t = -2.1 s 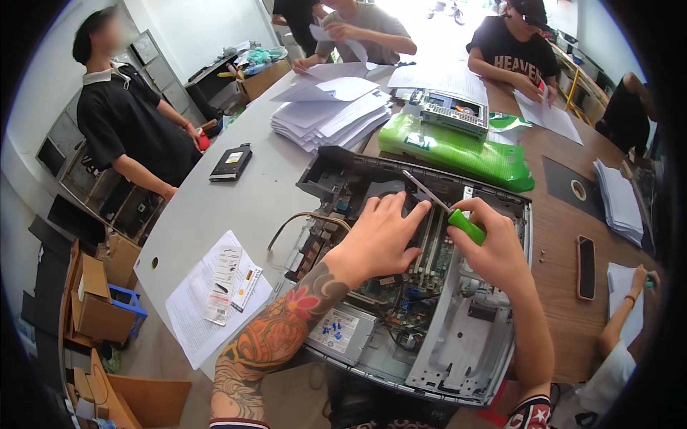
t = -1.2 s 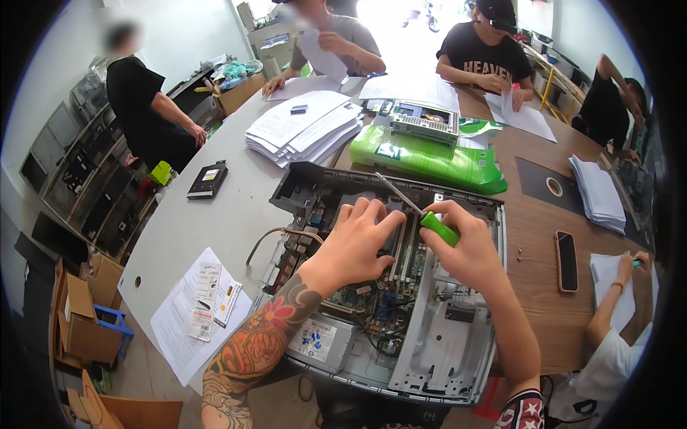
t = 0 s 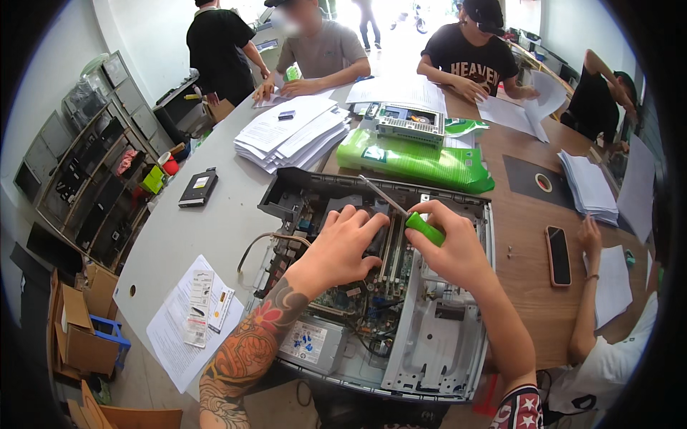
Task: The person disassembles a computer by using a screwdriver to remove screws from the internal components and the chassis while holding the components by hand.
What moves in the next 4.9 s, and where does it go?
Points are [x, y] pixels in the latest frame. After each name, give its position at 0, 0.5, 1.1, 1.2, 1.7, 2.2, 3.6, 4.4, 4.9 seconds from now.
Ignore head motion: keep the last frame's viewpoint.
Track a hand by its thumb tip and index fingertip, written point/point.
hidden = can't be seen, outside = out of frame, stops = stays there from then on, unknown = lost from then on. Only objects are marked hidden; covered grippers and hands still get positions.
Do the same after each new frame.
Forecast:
green-handled screwdriver: [414, 221] [413, 222] [410, 223] [410, 222] [410, 223] [409, 222] [407, 223] [416, 216] [426, 202]
left hand: [374, 263]/[385, 222] [372, 260]/[387, 215] [373, 262]/[384, 216] [373, 262]/[383, 216] [371, 259]/[384, 213] [371, 269]/[384, 229] [369, 263]/[381, 220] [370, 261]/[367, 211] [362, 246]/[363, 227]
right hand: [412, 233]/[415, 216] [411, 234]/[415, 217] [408, 237]/[412, 220] [408, 236]/[413, 220] [408, 237]/[413, 221] [409, 236]/[413, 220] [406, 234]/[410, 216] [415, 228]/[421, 205] [432, 219]/[436, 190]

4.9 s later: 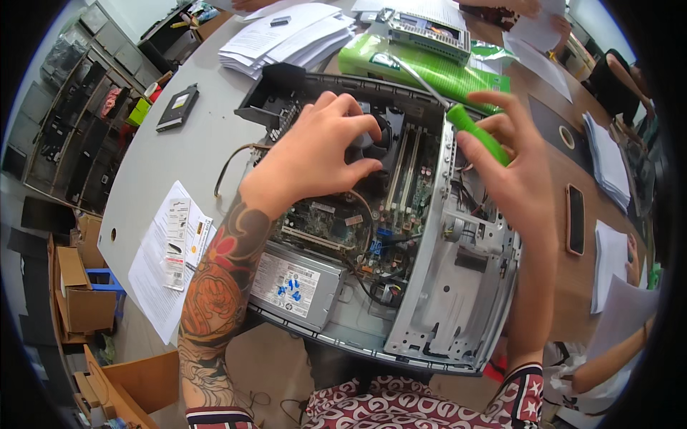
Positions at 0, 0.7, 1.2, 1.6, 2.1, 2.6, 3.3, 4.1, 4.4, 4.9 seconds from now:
green-handled screwdriver: [458, 116] [452, 183] [421, 181] [421, 181] [424, 179] [436, 180] [467, 148] [444, 151] [455, 152] [458, 153]
left hand: [368, 163]/[370, 139] [365, 154]/[356, 150] [371, 157]/[364, 147] [375, 161]/[368, 152] [377, 169]/[376, 157] [378, 178]/[377, 164] [373, 208]/[386, 196] [362, 209]/[391, 197] [369, 207]/[384, 203] [372, 210]/[390, 200]
right hand: [465, 138]/[472, 104] [465, 173]/[485, 116] [427, 170]/[448, 132] [428, 169]/[451, 133] [432, 164]/[455, 132] [412, 177]/[441, 140] [450, 134]/[480, 116] [425, 141]/[457, 114] [435, 142]/[467, 125] [439, 140]/[470, 124]

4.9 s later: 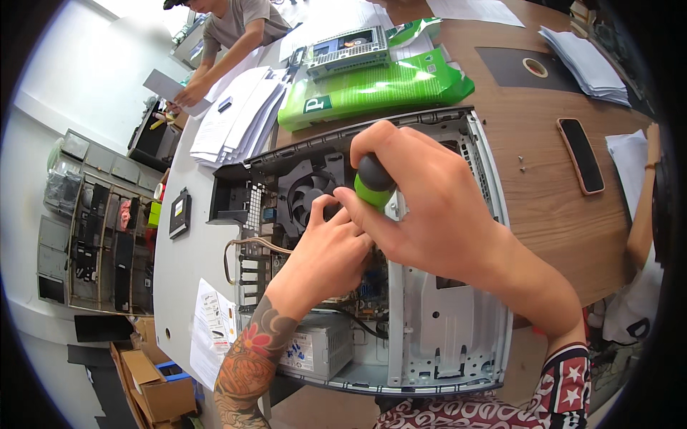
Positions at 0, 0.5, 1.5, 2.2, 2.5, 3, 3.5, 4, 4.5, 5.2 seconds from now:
green-handled screwdriver: [371, 195] [374, 189] [374, 187] [376, 185] [376, 186] [378, 185] [378, 187] [380, 181] [385, 183] [367, 220]
left hand: [356, 254]/[369, 239] [364, 253]/[380, 235] [357, 263]/[378, 240] [356, 253]/[383, 234] [354, 263]/[383, 237] [356, 260]/[383, 236] [361, 268]/[378, 254] [370, 255]/[380, 237] [360, 257]/[376, 242] [350, 240]/[360, 224]
right hand: [353, 189]/[366, 163] [354, 186]/[368, 157] [351, 182]/[368, 154] [354, 182]/[371, 152] [354, 183]/[370, 153] [356, 183]/[370, 153] [356, 182]/[371, 155] [360, 181]/[375, 154] [360, 173]/[372, 119] [337, 237]/[354, 179]

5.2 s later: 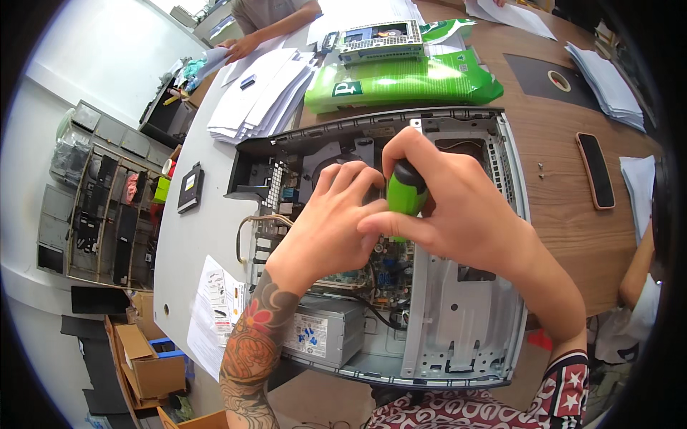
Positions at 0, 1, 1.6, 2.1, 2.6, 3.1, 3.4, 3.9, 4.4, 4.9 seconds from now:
green-handled screwdriver: [401, 206] [412, 187] [409, 194] [399, 217] [415, 190] [403, 209] [409, 207] [414, 196] [415, 194] [414, 205]
left hand: [372, 228]/[384, 213] [377, 216]/[382, 204] [381, 218]/[381, 205] [373, 226]/[364, 220] [379, 215]/[379, 201] [374, 223]/[375, 208] [377, 231]/[372, 218] [383, 237]/[384, 224] [391, 237]/[391, 219] [380, 222]/[383, 220]
right hand: [369, 220]/[392, 163] [378, 192]/[401, 154] [377, 196]/[401, 161] [376, 205]/[400, 162] [383, 189]/[406, 160] [397, 179]/[418, 156] [401, 170]/[421, 150] [412, 153]/[431, 138] [414, 156]/[434, 140] [411, 165]/[427, 147]

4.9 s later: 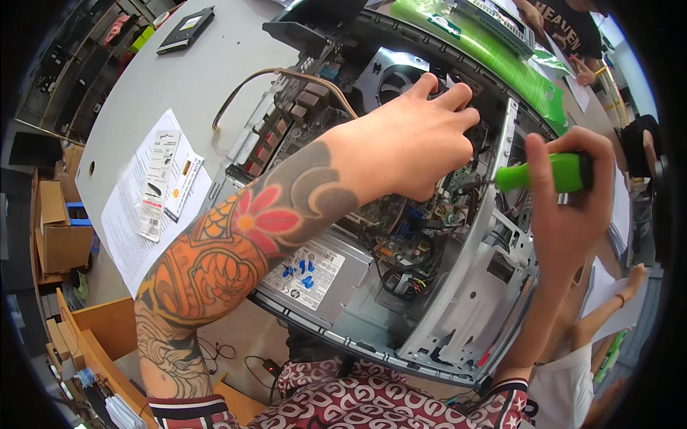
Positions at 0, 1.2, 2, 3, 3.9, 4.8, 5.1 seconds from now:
green-handled screwdriver: [509, 178] [527, 184] [507, 185] [523, 177] [517, 181] stops
left hand: [422, 165]/[426, 165] [427, 186]/[430, 181] [426, 191]/[430, 177] [418, 173]/[418, 176] [414, 181]/[420, 180] [406, 185]/[416, 179] [413, 185]/[414, 180]
right hand: [532, 142]/[561, 143] [570, 142]/[589, 147] [544, 145]/[569, 145] [567, 136]/[579, 152] [550, 143]/[576, 143] [540, 146]/[571, 146] [538, 145]/[568, 144]

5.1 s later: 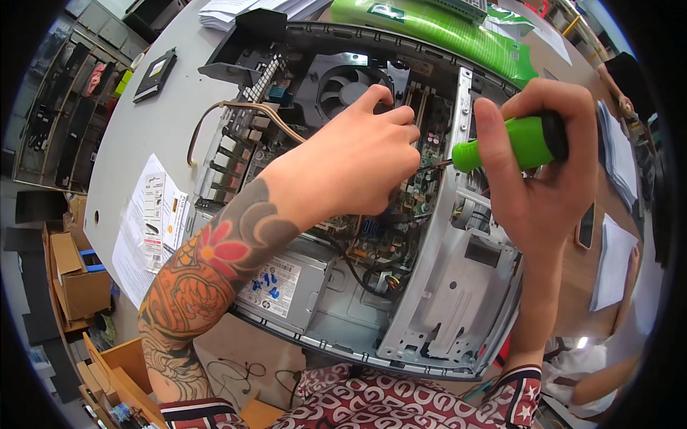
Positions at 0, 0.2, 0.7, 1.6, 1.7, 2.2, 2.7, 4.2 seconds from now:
green-handled screwdriver: [465, 157] [468, 157] [467, 159] [467, 157] [471, 158] [498, 153] [497, 152] [503, 147]
left hand: [380, 182]/[380, 176] [383, 180]/[380, 175] [388, 180]/[387, 179] [394, 178]/[393, 174] [396, 179]/[394, 173] [390, 184]/[394, 170] [397, 184]/[401, 169] [393, 185]/[395, 170]
right hand: [483, 110]/[517, 99] [483, 108]/[520, 98] [480, 109]/[515, 104] [472, 114]/[512, 107] [471, 115]/[512, 108] [471, 124]/[502, 116] [467, 123]/[501, 116] [466, 116]/[508, 112]

